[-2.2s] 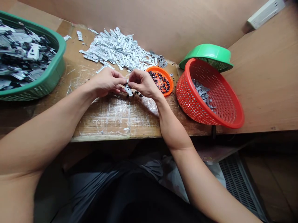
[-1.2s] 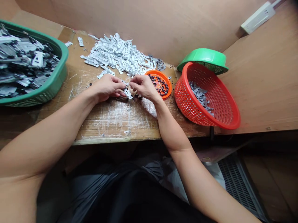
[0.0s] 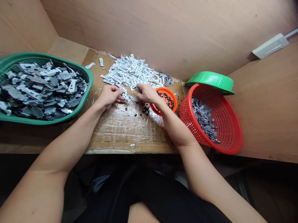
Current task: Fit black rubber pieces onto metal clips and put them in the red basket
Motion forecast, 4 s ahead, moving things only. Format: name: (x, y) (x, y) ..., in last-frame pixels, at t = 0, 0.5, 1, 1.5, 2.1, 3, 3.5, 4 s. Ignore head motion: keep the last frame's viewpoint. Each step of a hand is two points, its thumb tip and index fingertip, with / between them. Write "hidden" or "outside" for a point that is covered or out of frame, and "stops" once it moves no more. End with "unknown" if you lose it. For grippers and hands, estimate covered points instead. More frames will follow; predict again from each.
silver metal clip: (125, 96) (126, 96) (127, 96) (127, 97) (127, 98) (133, 97) (131, 100) hidden
left hand: (125, 94)/(121, 93) (126, 93)/(121, 92) (125, 94)/(122, 93) (125, 93)/(122, 93) (130, 98)/(121, 94) (134, 101)/(129, 100) (132, 102)/(131, 105) (93, 72)/(89, 62)
right hand: (139, 94)/(138, 94) (140, 98)/(145, 103) (126, 93)/(130, 102) (125, 94)/(128, 103) (123, 96)/(133, 104) (127, 103)/(132, 94) (127, 98)/(135, 105) (157, 96)/(160, 100)

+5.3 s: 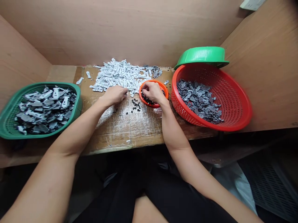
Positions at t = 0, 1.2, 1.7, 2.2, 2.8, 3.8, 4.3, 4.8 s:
silver metal clip: hidden (121, 101) (123, 103) (115, 98) (124, 103) (120, 101) (117, 99) (115, 97)
left hand: (124, 97)/(124, 97) (122, 98)/(116, 98) (123, 100)/(117, 99) (115, 96)/(109, 95) (123, 99)/(119, 100) (121, 99)/(115, 99) (117, 97)/(112, 97) (114, 95)/(109, 95)
right hand: (144, 92)/(143, 92) (118, 102)/(128, 104) (123, 105)/(127, 106) (130, 112)/(130, 117) (113, 99)/(124, 100) (132, 88)/(131, 90) (130, 89)/(130, 90) (130, 99)/(131, 102)

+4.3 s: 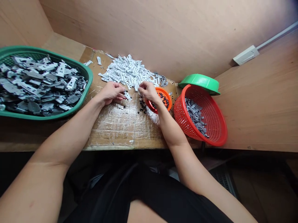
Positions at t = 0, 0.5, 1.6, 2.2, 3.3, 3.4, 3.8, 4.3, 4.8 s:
right hand: (139, 89)/(140, 90) (137, 99)/(136, 102) (129, 95)/(134, 97) (134, 95)/(139, 97) (133, 93)/(138, 95) (132, 94)/(139, 95) (132, 94)/(136, 96) (130, 94)/(136, 100) (125, 93)/(137, 102)

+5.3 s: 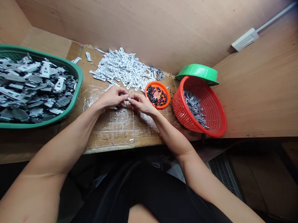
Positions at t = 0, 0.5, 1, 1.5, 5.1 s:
silver metal clip: (129, 99) (134, 99) (136, 99) (131, 98) hidden
left hand: (131, 99)/(128, 98) (137, 101)/(132, 103) (136, 101)/(132, 105) (136, 99)/(131, 98) (129, 107)/(127, 102)
right hand: (124, 99)/(130, 102) (132, 98)/(134, 98) (134, 97)/(135, 98) (129, 95)/(131, 94) (203, 92)/(201, 83)

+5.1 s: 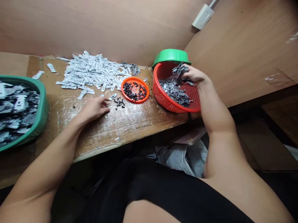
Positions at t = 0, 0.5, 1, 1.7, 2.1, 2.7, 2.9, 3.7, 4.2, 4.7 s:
handful of grey metal plates: (181, 72) (106, 105) (98, 116) stops
left hand: (110, 111)/(106, 106) (79, 90)/(78, 90) (88, 97)/(86, 96) (105, 96)/(101, 97) (99, 90)/(92, 94) unknown
right hand: (176, 78)/(173, 70) (107, 97)/(111, 94) (123, 102)/(123, 104) (110, 98)/(110, 101) (85, 94)/(95, 92) (109, 87)/(110, 85) (103, 91)/(106, 90) (92, 98)/(96, 97) (95, 98)/(100, 97) (124, 97)/(122, 99)

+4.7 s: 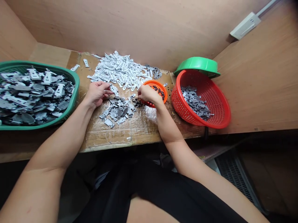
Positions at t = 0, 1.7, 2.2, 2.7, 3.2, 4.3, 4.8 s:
left hand: (114, 87)/(107, 86) (116, 90)/(111, 89) (110, 87)/(106, 87) (111, 87)/(107, 87) (112, 88)/(106, 86) (114, 89)/(106, 87) (119, 85)/(112, 89)

